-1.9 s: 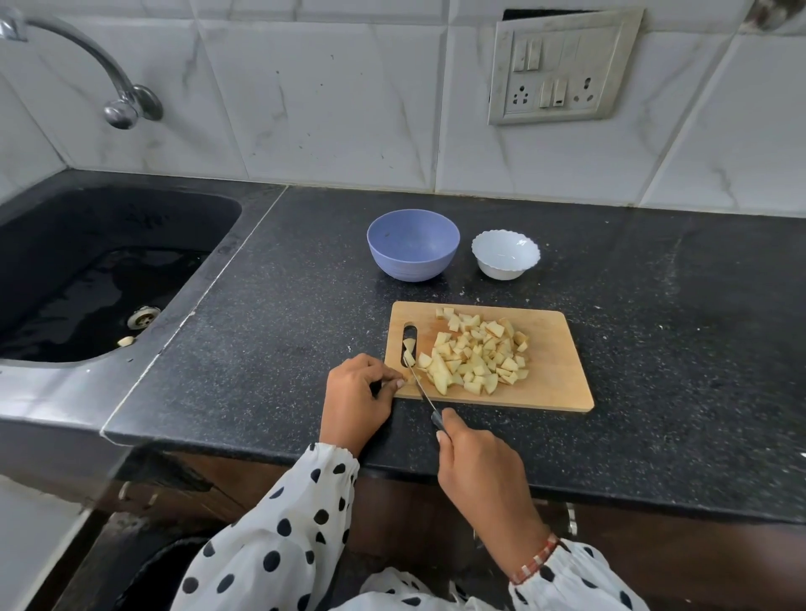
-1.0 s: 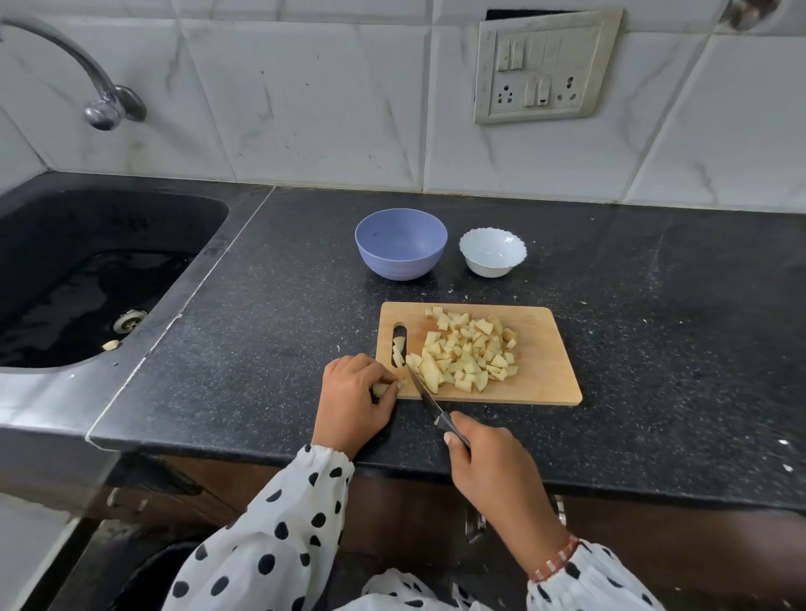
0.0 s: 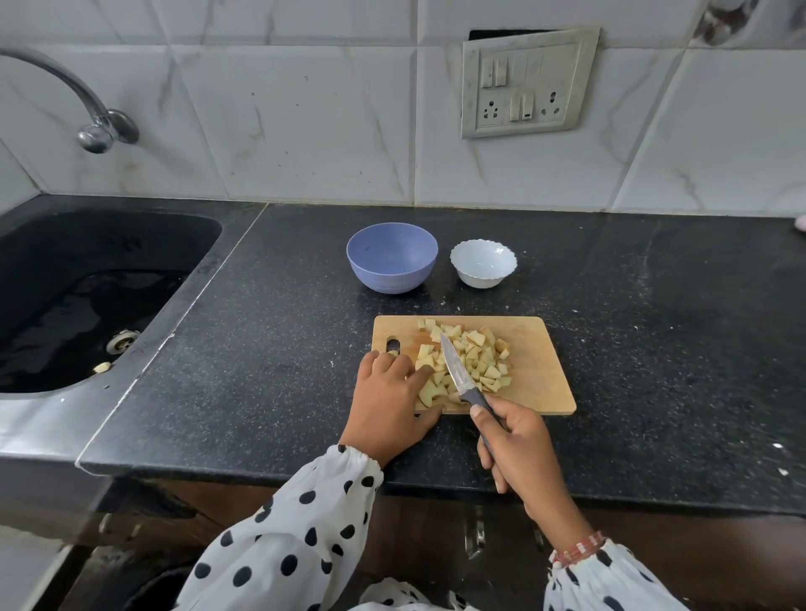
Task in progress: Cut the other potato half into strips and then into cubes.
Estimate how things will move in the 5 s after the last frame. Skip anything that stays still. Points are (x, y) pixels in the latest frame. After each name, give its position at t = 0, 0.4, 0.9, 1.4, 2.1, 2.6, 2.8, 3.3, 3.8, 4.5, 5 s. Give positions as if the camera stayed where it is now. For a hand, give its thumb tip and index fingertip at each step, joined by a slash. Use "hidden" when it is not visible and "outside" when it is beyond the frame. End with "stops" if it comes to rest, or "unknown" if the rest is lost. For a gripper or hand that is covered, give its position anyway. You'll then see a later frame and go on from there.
small knife with black handle: (472, 394) (470, 394) (467, 390) (453, 399) (413, 435) (427, 422) (424, 421) (414, 416) (423, 423) (413, 424) (430, 426)
potato slice piece: hidden hidden (416, 366) (379, 355) (359, 369) (389, 389) (389, 386) (385, 388) stops
left hand: (443, 404)/(423, 377) (440, 398)/(421, 384) (405, 372)/(413, 358) (360, 358)/(367, 345) (342, 372)/(347, 358) (371, 381)/(383, 377) (382, 384)/(379, 374) (384, 387)/(381, 374) (385, 395)/(383, 381) stops
right hand: (475, 402)/(469, 382) (474, 403)/(469, 382) (472, 399)/(466, 377) (457, 409)/(450, 386) (420, 436)/(416, 401) (433, 428)/(433, 398) (430, 424)/(434, 394) (418, 421)/(420, 385) (427, 424)/(427, 389) (416, 430)/(418, 389) (435, 425)/(434, 390)

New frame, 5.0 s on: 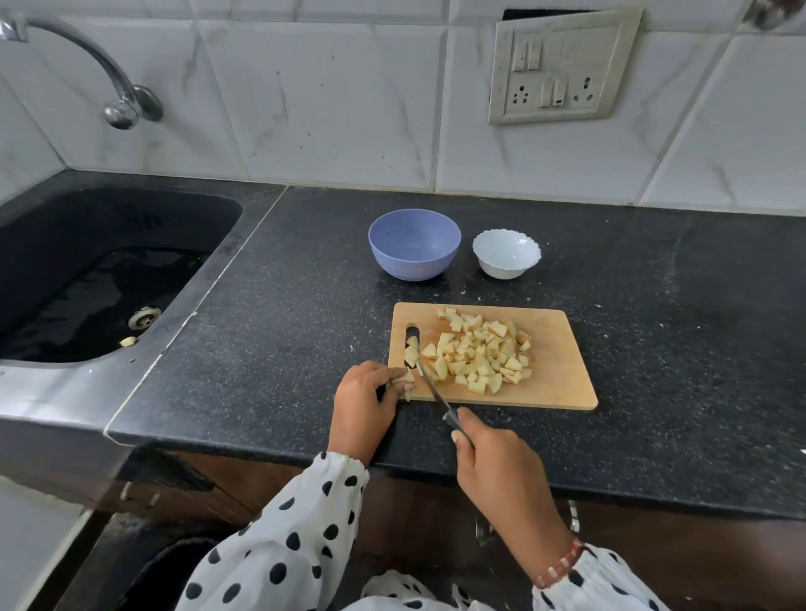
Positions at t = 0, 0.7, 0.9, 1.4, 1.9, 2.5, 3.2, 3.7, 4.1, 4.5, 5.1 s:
small knife with black handle: (451, 415) (433, 409) (434, 405) (451, 413) (432, 415) (456, 415) (490, 379) (455, 384) (462, 379) (481, 369) (526, 369)
left hand: (409, 384)/(404, 371) (393, 388)/(399, 376) (393, 386)/(398, 376) (398, 385)/(402, 373) (401, 387)/(398, 367) (404, 384)/(399, 361) (410, 391)/(409, 391) (414, 403)/(410, 407) (417, 404)/(421, 400) (420, 407)/(423, 411) (444, 369)/(460, 354)
right hand: (456, 414)/(455, 379) (437, 409)/(436, 376) (437, 404)/(432, 385) (456, 413)/(453, 379) (436, 417)/(434, 380) (464, 419)/(449, 408) (498, 385)/(485, 370) (460, 389)/(449, 369) (468, 384)/(457, 367) (485, 376)/(477, 361) (529, 375)/(524, 366)

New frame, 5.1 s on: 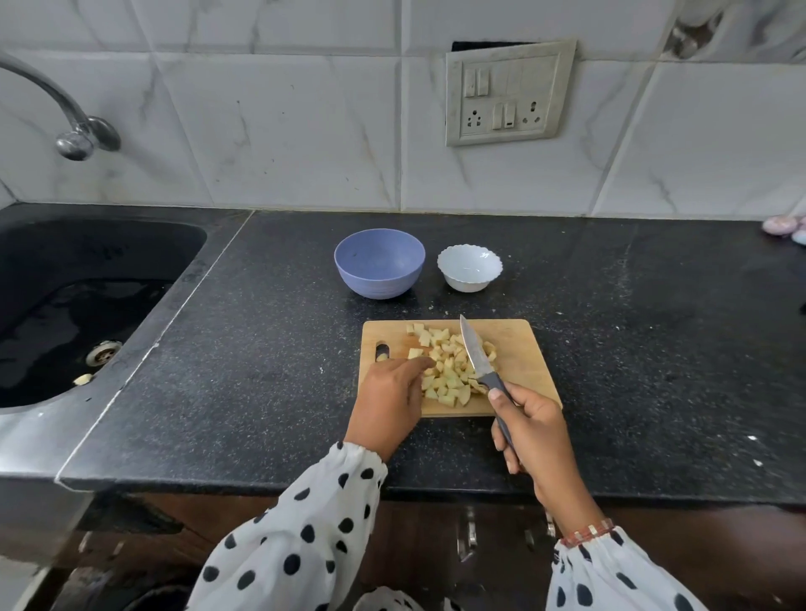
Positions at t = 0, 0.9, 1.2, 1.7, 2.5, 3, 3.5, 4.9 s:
small knife with black handle: (490, 379) (503, 386) (505, 383) (510, 386) (501, 381) (555, 393) (553, 408) (562, 387)
left hand: (413, 384)/(428, 368) (429, 387)/(428, 364) (400, 377)/(406, 357) (420, 388)/(408, 376) (422, 358)/(425, 344) (518, 379)/(522, 375) (497, 397)/(508, 378) (507, 383)/(515, 380)
right hand: (493, 384)/(488, 376) (506, 393)/(499, 376) (510, 394)/(502, 376) (513, 407)/(509, 378) (506, 401)/(500, 370) (560, 411)/(556, 383) (559, 417)/(558, 381) (572, 398)/(557, 378)

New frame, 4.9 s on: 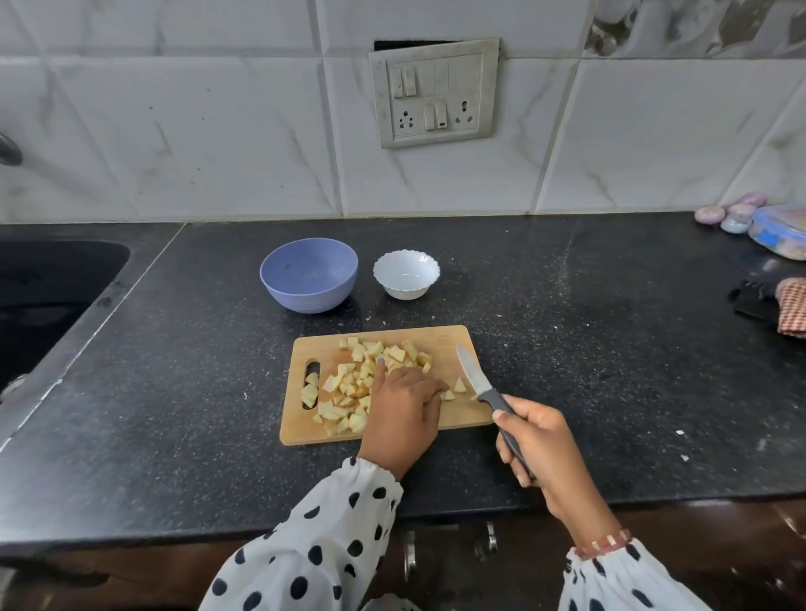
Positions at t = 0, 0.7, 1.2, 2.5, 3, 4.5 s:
small knife with black handle: (490, 397) (480, 390) (471, 394) (475, 394) (461, 383) (450, 402)
pile of diced potato: (363, 383) (363, 383) (363, 383) (370, 375) (390, 380) (388, 379)
left hand: (437, 396)/(446, 392) (429, 358)/(421, 363) (432, 354)/(431, 350) (414, 361)/(426, 352) (357, 358)/(368, 344) (347, 382)/(350, 356)
right hand: (499, 408)/(485, 388) (487, 401)/(482, 377) (476, 403)/(477, 378) (485, 403)/(471, 400) (471, 389)/(462, 378) (454, 409)/(457, 383)

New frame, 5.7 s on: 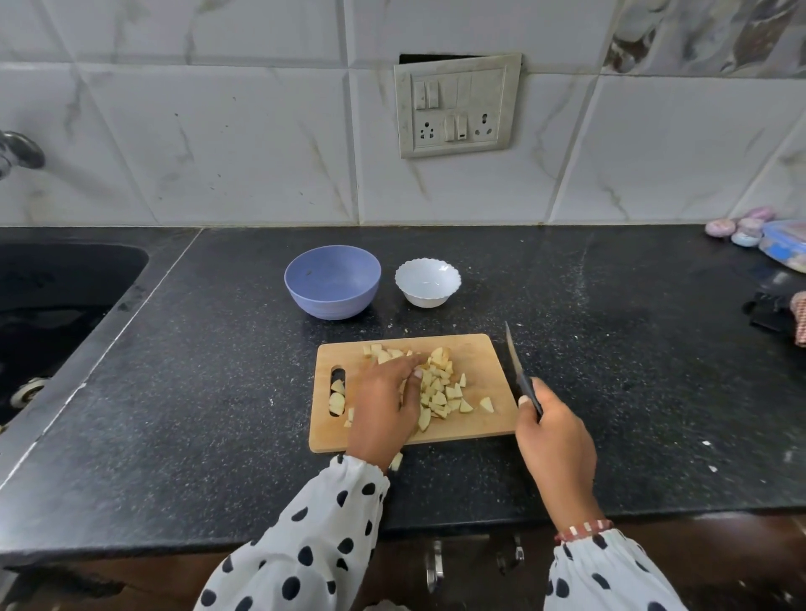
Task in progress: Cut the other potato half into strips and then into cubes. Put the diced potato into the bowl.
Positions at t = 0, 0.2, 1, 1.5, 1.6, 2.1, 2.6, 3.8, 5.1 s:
small knife with black handle: (524, 382) (536, 386) (538, 390) stops
pile of diced potato: (424, 387) (411, 383) (413, 384) (413, 383) (413, 383) (413, 383) (413, 383) (407, 401) (399, 411)
left hand: (416, 370)/(425, 352) (443, 375)/(453, 358) (437, 375)/(448, 361) (364, 389)/(379, 376) (366, 389)/(381, 377) (365, 395)/(382, 379) (353, 400)/(373, 379) (369, 381)/(384, 352) (368, 366)/(381, 348)
right hand: (527, 394)/(537, 369) (540, 402)/(553, 377) (510, 409)/(514, 385) (391, 489)/(382, 468) (397, 489)/(387, 471) (398, 429)/(388, 423) (391, 443)/(380, 436) (428, 363)/(418, 337) (387, 381)/(393, 354)

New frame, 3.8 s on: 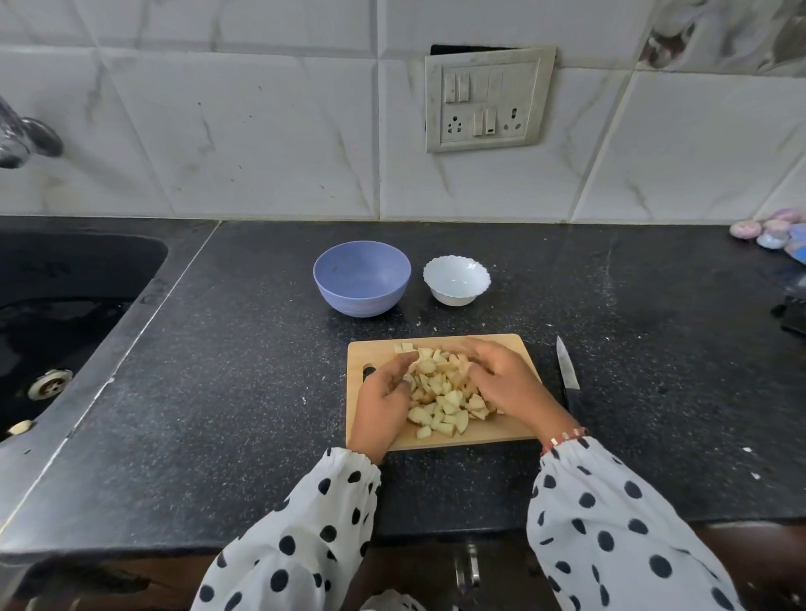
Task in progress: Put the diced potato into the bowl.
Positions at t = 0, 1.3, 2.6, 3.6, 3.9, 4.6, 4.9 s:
handful of diced potato: (441, 368) (428, 367) (407, 269) (367, 284) stops
pile of diced potato: (443, 402) (435, 412) (433, 395) (433, 395) (433, 410) (433, 391) (433, 387)
left hand: (404, 381)/(420, 352) (403, 365)/(416, 348) (357, 271)/(364, 258) (350, 282)/(355, 266) (361, 328)/(370, 312) (396, 345)/(412, 337) (377, 340)/(400, 329)
right hand: (465, 363)/(453, 336) (421, 380)/(426, 353) (384, 262)/(381, 267) (401, 303)/(419, 305) (393, 356)/(386, 350) (444, 367)/(451, 341) (414, 417)/(440, 342)

